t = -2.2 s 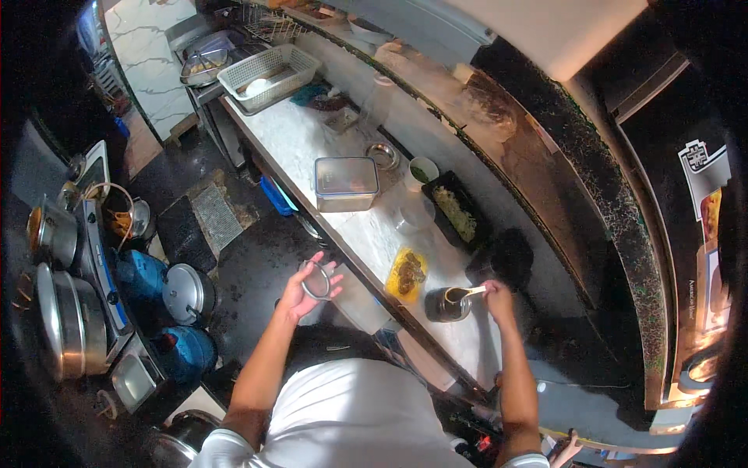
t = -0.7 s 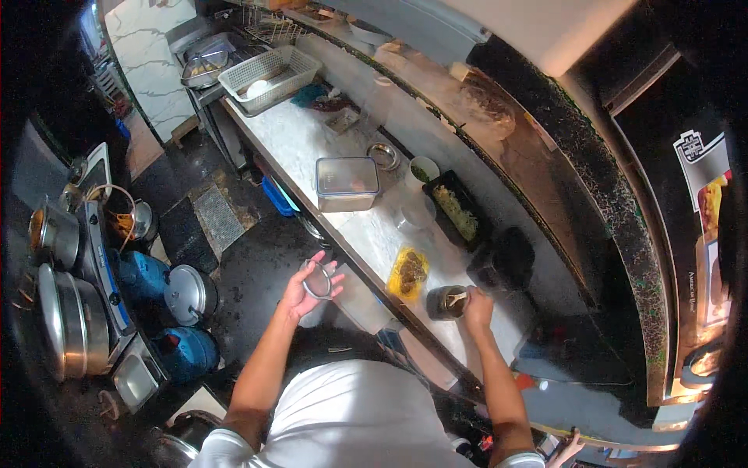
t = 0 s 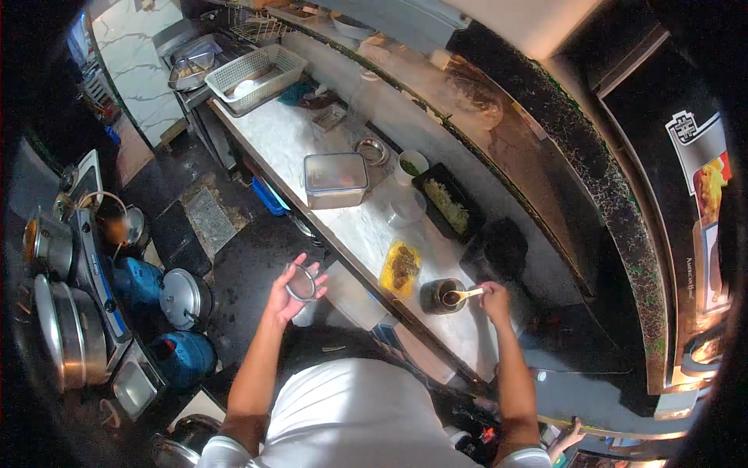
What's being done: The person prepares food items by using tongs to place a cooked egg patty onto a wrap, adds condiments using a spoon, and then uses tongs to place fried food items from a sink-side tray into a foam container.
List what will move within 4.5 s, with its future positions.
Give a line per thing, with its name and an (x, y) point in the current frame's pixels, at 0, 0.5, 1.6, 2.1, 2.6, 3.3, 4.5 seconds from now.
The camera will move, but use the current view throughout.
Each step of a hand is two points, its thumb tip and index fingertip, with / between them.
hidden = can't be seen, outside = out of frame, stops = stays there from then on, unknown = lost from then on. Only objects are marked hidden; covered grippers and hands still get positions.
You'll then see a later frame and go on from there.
round jar lid: (300, 283) (295, 283) (338, 267) (417, 265) (320, 266) (361, 272) hidden
pale yellow spoon: (465, 295) (423, 269) (436, 274) (449, 294) (463, 288) (458, 276) hidden
left hand: (291, 262)/(305, 254) (284, 263)/(298, 253) (355, 274)/(348, 249) (427, 284)/(425, 248) (338, 271)/(329, 248) (380, 286)/(367, 251) (454, 316)/(478, 289)
right hand: (485, 284)/(478, 287) (443, 259)/(440, 260) (459, 280)/(457, 269) (464, 287)/(461, 288) (484, 283)/(476, 286) (487, 278)/(482, 276) (415, 350)/(417, 348)

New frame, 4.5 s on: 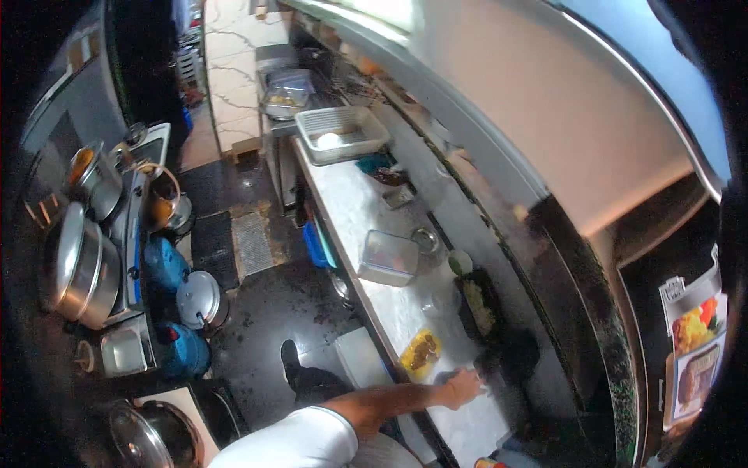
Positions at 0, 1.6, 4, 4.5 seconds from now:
left hand: (457, 407)/(487, 389) (281, 238)/(290, 242) (196, 239)/(199, 241) (260, 249)/(264, 248)
right hand: (411, 428)/(412, 427) (325, 136)/(325, 149) (179, 143)/(179, 136) (273, 267)/(283, 271)

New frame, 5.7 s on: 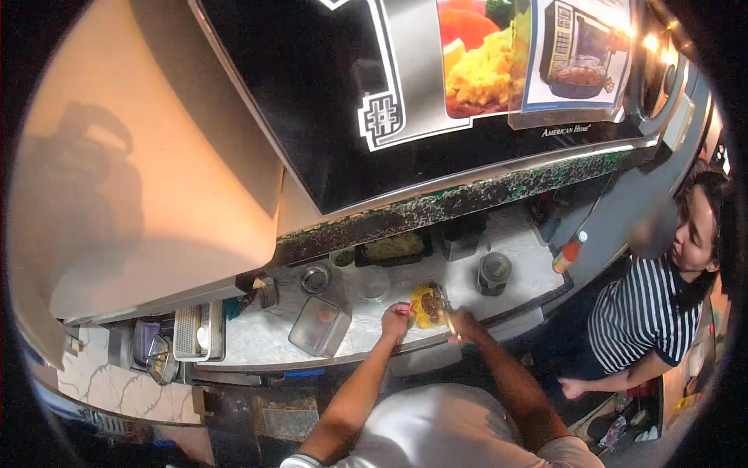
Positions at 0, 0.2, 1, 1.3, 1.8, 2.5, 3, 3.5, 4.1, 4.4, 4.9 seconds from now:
kitchen scissors: (449, 321) (446, 322) (445, 320) (442, 323) (439, 329) (434, 326) stops
small red chili pepper: (407, 308) (406, 309) (410, 311) (408, 312) (417, 307) (429, 306) (423, 305) (425, 304) (421, 304) stops
left hand: (413, 309)/(410, 306) (413, 310)/(410, 307) (415, 313)/(413, 310) (417, 315)/(414, 311) (422, 306)/(419, 301) (430, 306)/(431, 302) (427, 303)/(429, 301) (428, 301)/(430, 297) (419, 300)/(422, 297) stops
right hand: (439, 308)/(448, 325) (436, 308)/(445, 324) (435, 312)/(447, 325) (433, 314)/(449, 326) (432, 325)/(446, 334) (428, 321)/(433, 333) (426, 318)/(436, 336) (426, 317)/(438, 335) (421, 319)/(434, 336) (425, 318)/(437, 334) (421, 324)/(436, 340)

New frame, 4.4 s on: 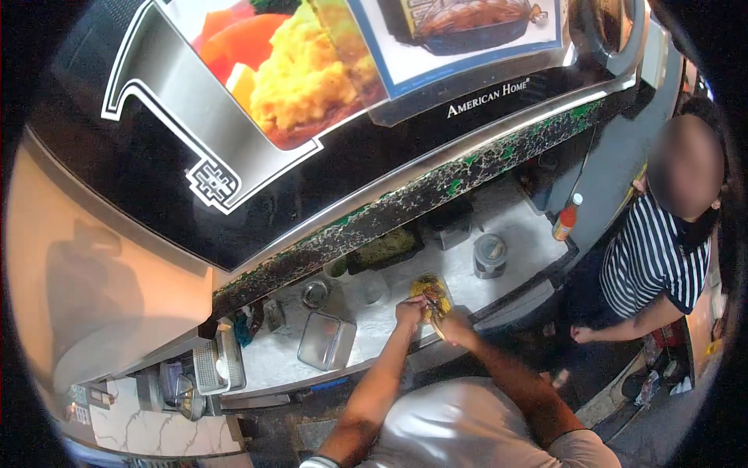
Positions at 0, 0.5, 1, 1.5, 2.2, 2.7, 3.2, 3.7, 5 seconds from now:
left hand: (424, 296)/(426, 294) (420, 299)/(421, 297) (411, 297)/(412, 298) (428, 309)/(428, 306) (424, 305)/(426, 303) (421, 308)/(422, 304) (425, 308)/(425, 306) (426, 308)/(424, 306) (286, 447)/(290, 445)
right hand: (427, 315)/(442, 328) (422, 322)/(442, 335) (418, 318)/(435, 334) (435, 336)/(447, 334) (431, 329)/(449, 342) (430, 332)/(448, 344) (433, 331)/(447, 342) (433, 330)/(451, 345) (384, 423)/(388, 421)

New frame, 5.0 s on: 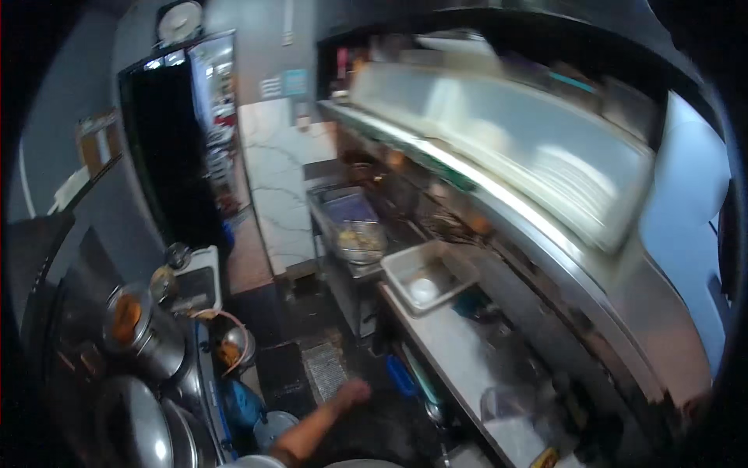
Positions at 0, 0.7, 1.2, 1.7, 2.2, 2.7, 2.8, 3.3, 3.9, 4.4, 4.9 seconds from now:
kitchen scissors: hidden (323, 341) (211, 362) hidden hidden hidden hidden hidden hidden hidden hidden
left hand: (351, 378)/(353, 381) (306, 336)/(300, 329) (212, 380)/(188, 377) unknown
right hand: outside (318, 345)/(318, 342) (219, 374)/(208, 374) (259, 365)/(254, 363) (310, 365)/(308, 364) (316, 371)/(316, 370) (318, 371)/(318, 369) (311, 358)/(312, 355) (331, 216)/(335, 213) (384, 216)/(388, 205) (355, 207)/(361, 206)

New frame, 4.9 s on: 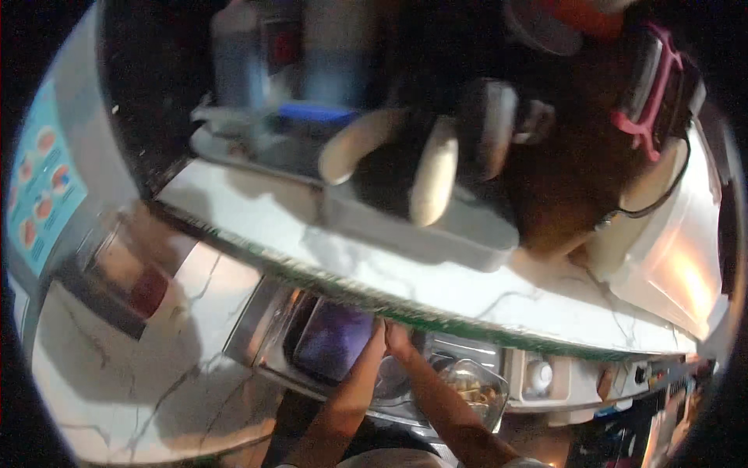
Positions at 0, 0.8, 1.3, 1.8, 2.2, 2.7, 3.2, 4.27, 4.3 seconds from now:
clear plastic food container with blue-rimmed lid: hidden hidden hidden hidden (593, 380) (593, 380) (593, 380) (638, 389) (641, 389)
left hand: (373, 314)/(379, 316) (356, 311)/(362, 314) (338, 339)/(339, 336) (335, 367)/(332, 343) (321, 388)/(311, 366) (428, 467)/(419, 458) (577, 422)/(574, 411) (655, 394)/(664, 379) (657, 393)/(666, 379)
right hand: (372, 326)/(375, 317) (344, 321)/(342, 324) (434, 337)/(435, 340) (350, 342)/(351, 342) (282, 386)/(283, 379) outside outside (650, 404)/(660, 379) (652, 402)/(662, 377)

